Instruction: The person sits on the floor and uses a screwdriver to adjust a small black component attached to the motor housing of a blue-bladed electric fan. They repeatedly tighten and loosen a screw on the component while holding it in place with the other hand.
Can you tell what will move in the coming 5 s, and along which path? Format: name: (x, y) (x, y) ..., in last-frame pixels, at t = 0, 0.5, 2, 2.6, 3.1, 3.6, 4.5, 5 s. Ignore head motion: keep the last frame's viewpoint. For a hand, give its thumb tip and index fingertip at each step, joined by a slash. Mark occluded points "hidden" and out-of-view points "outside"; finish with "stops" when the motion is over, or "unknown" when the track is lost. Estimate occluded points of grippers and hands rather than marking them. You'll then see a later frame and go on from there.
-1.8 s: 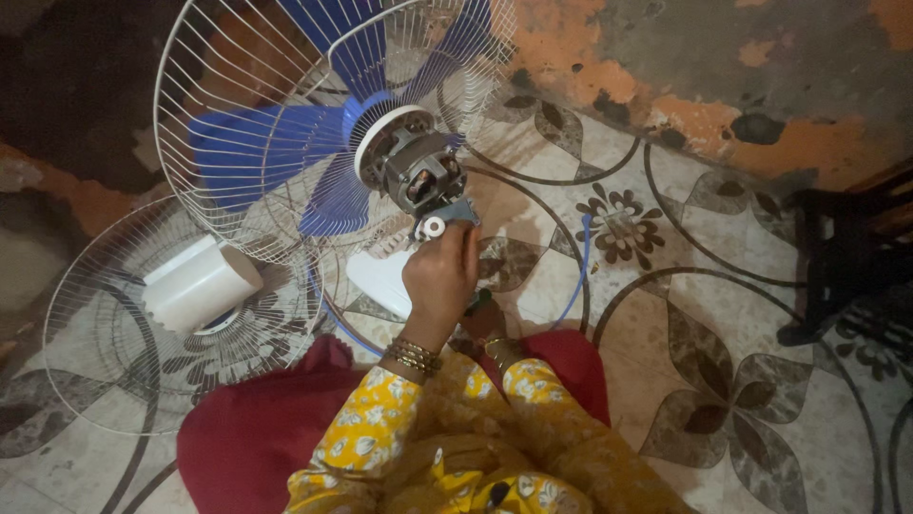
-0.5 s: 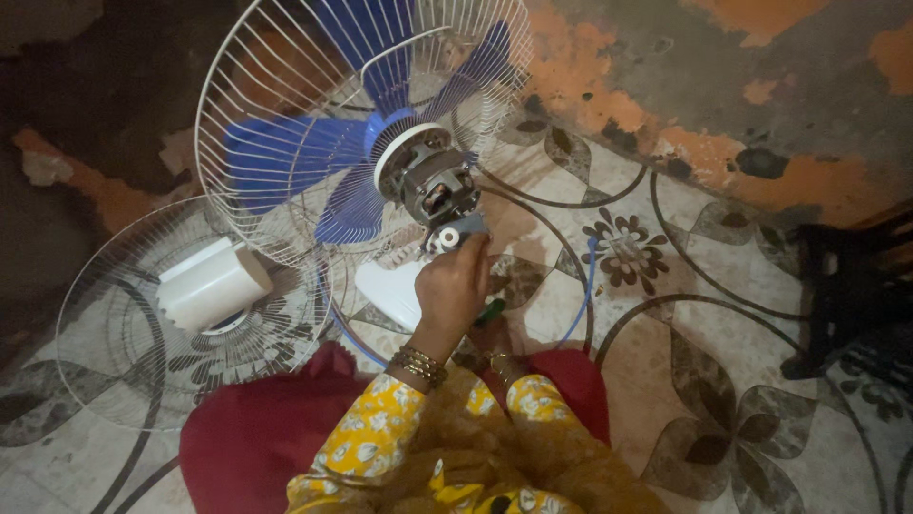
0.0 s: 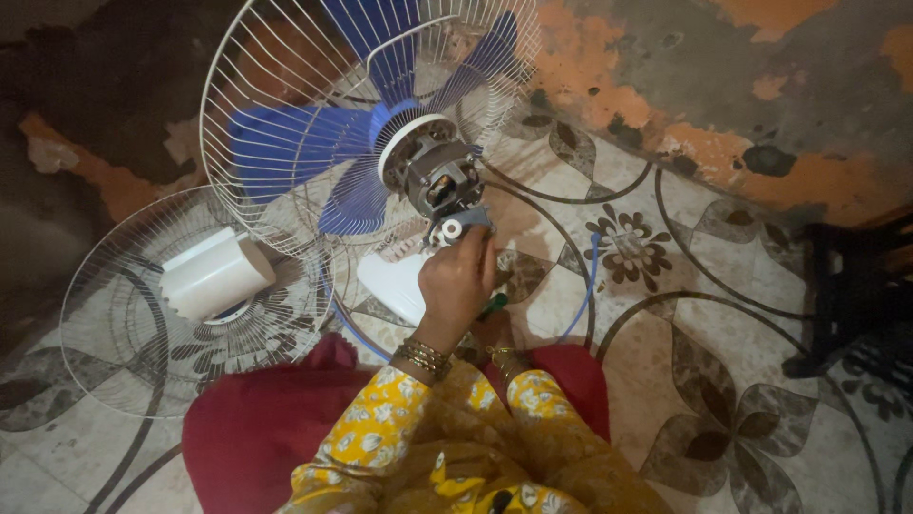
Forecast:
green-handled screwdriver: (494, 304) (494, 306) (628, 208) (587, 196) (564, 195) (568, 179) (591, 171) (606, 190)
left hand: (490, 243)/(483, 230) (497, 244)/(483, 232) (493, 268)/(483, 250) (482, 256)/(476, 254) (493, 263)/(489, 254) (489, 256)/(486, 248) (471, 234)/(471, 248) (468, 250)/(459, 241)
right hand: (454, 314)/(464, 301) (456, 317)/(463, 300) (529, 221)/(532, 215) (513, 222)/(518, 216) (509, 219)/(515, 212) (507, 211)/(522, 208) (531, 189)/(525, 191) (530, 211)/(536, 190)

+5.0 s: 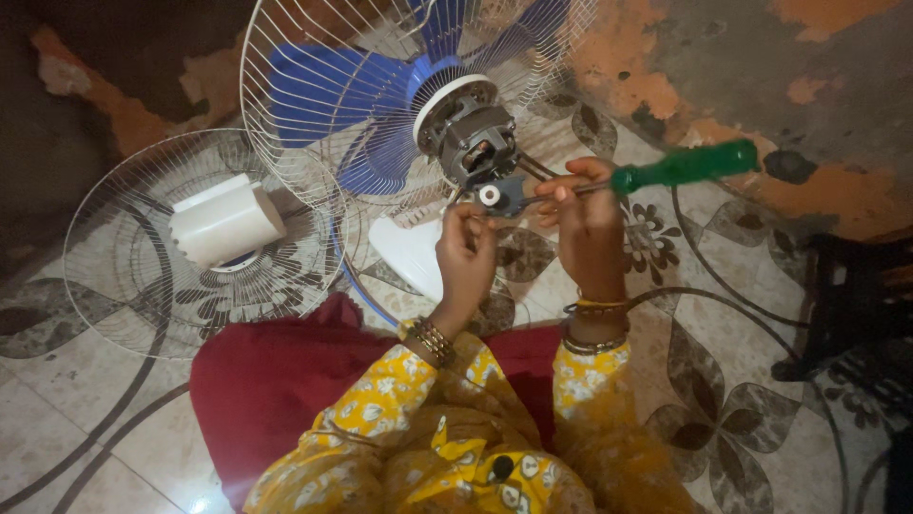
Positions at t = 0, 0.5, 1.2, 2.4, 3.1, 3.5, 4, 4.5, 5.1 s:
green-handled screwdriver: (642, 176) (632, 210) (614, 203) (620, 157) (617, 159) (614, 158) (596, 158) (623, 182) (625, 189)
left hand: (489, 223)/(481, 212) (516, 243)/(508, 206) (518, 245)/(510, 205) (504, 225)/(508, 204) (505, 225)/(502, 206) (503, 226)/(501, 207) (506, 227)/(506, 206) (496, 227)/(501, 205) (491, 225)/(489, 202)
right hand: (561, 188)/(569, 168) (560, 204)/(562, 188) (551, 199)/(545, 195) (551, 189)/(553, 163) (547, 179)/(539, 175) (538, 174)/(544, 190) (537, 182)/(540, 184) (557, 192)/(548, 179) (547, 193)/(545, 188)

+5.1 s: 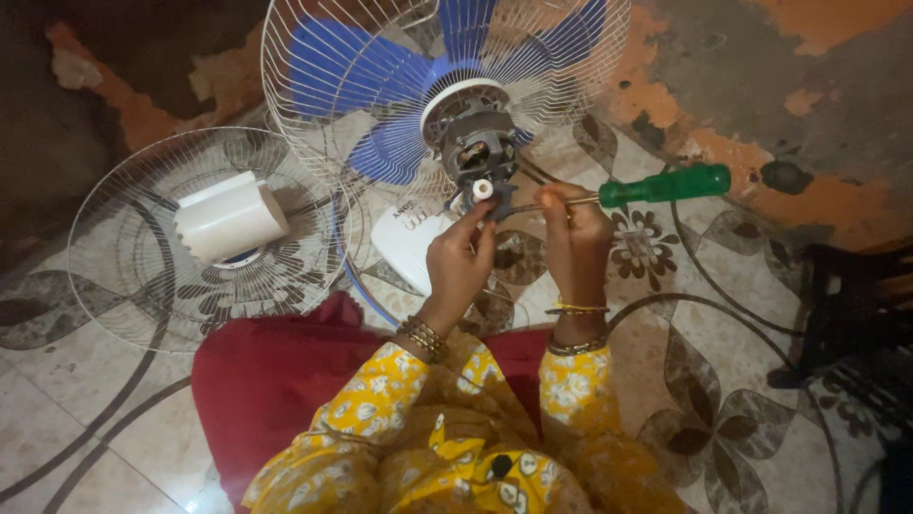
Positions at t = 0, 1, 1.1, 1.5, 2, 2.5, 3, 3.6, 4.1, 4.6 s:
green-handled screwdriver: (625, 193) (581, 217) (584, 217) (615, 208) (597, 210) (594, 210) (585, 207) (575, 205) (572, 203) (564, 203)
left hand: (491, 225)/(489, 202) (513, 247)/(509, 235) (514, 246)/(511, 233) (493, 238)/(483, 211) (496, 237)/(486, 208) stops
right hand: (547, 194)/(545, 190) (549, 225)/(558, 197) (554, 225)/(562, 195) (576, 205)/(605, 184) (559, 208)/(579, 190) (557, 208)/(577, 190) (552, 208)/(570, 190) (545, 205)/(558, 188) (543, 207)/(554, 189) (537, 207)/(544, 191)

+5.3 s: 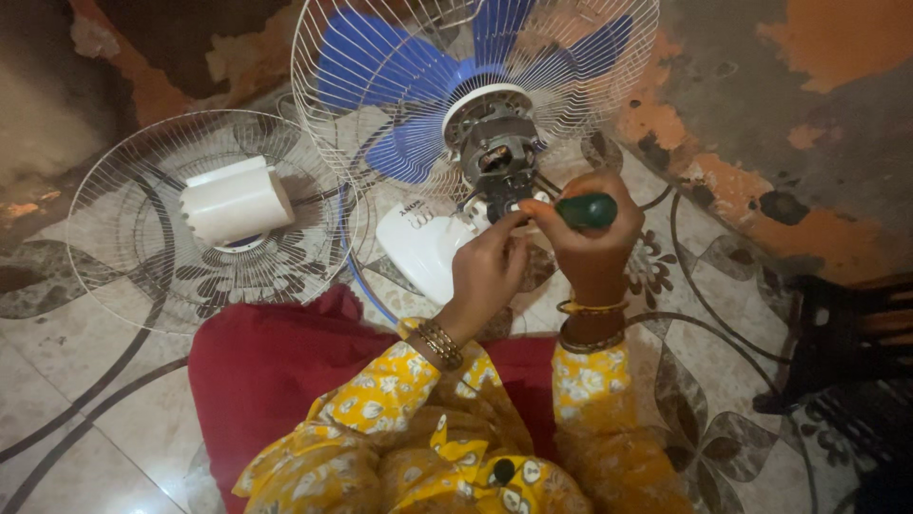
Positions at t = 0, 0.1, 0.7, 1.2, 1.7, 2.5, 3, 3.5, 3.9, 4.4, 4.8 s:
green-handled screwdriver: (575, 211) (590, 212) (620, 197) (620, 221) (613, 217) (602, 222) (609, 219) (593, 204) (609, 216) (591, 210) (599, 225)
left hand: (526, 240)/(521, 210) (524, 240)/(523, 214) (497, 221)/(492, 212) (502, 225)/(494, 215) (508, 231)/(500, 211) (503, 231)/(498, 216) (505, 230)/(498, 214) (506, 236)/(497, 210) (532, 272)/(534, 247) (523, 223)/(525, 201) (532, 217)/(527, 209)
right hand: (531, 203)/(567, 199) (546, 196)/(577, 195) (590, 212)/(609, 177) (567, 212)/(616, 198) (567, 211)/(590, 196) (582, 229)/(594, 207) (591, 224)/(621, 200) (576, 220)/(600, 193) (599, 219)/(604, 198) (573, 220)/(607, 199) (569, 224)/(606, 209)

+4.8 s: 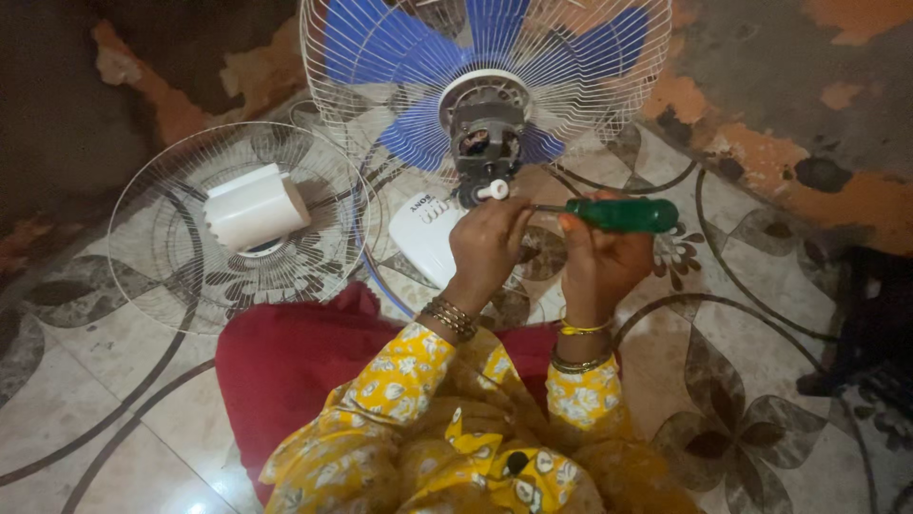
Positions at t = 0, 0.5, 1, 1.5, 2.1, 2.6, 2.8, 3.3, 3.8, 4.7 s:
green-handled screwdriver: (596, 213) (599, 205) (601, 207) (590, 217) (590, 215) (595, 220) (594, 221) (589, 199) (572, 211) (571, 189)
left hand: (529, 210)/(523, 202) (475, 221)/(471, 212) (489, 224)/(488, 228) (476, 210)/(495, 221) (489, 213)/(502, 216) (487, 213)/(501, 216) (486, 213)/(502, 215) (505, 230)/(496, 205) (512, 217)/(510, 200) (449, 201)/(497, 219)
right hand: (566, 214)/(602, 196) (578, 211)/(610, 177) (556, 203)/(572, 178) (545, 211)/(579, 167) (542, 206)/(563, 201) (544, 210)/(564, 200) (542, 216)/(560, 195) (533, 197)/(566, 173) (568, 213)/(623, 146) (598, 178)/(653, 151)

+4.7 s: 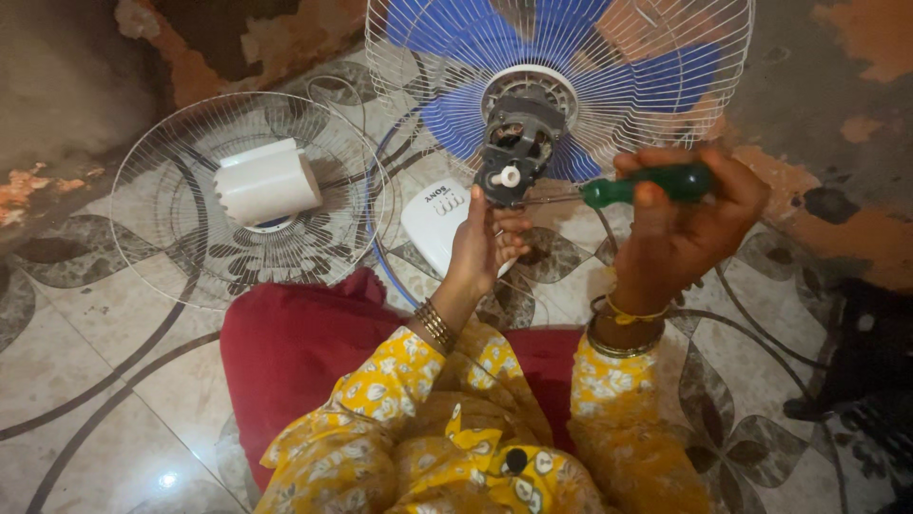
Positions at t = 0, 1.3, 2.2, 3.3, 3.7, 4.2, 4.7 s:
green-handled screwdriver: (618, 190) (621, 192) (632, 190) (629, 208) (614, 193) (647, 210) (641, 192)
left hand: (472, 191)/(519, 214) (489, 190)/(540, 216) (507, 194)/(490, 158) (513, 198)/(488, 160) (519, 192)/(487, 154) stops
right hand: (649, 180)/(709, 159) (654, 202)/(715, 159) (680, 205)/(733, 153) (626, 180)/(713, 187) (646, 209)/(681, 154) (642, 185)/(732, 169) (671, 186)/(730, 163)

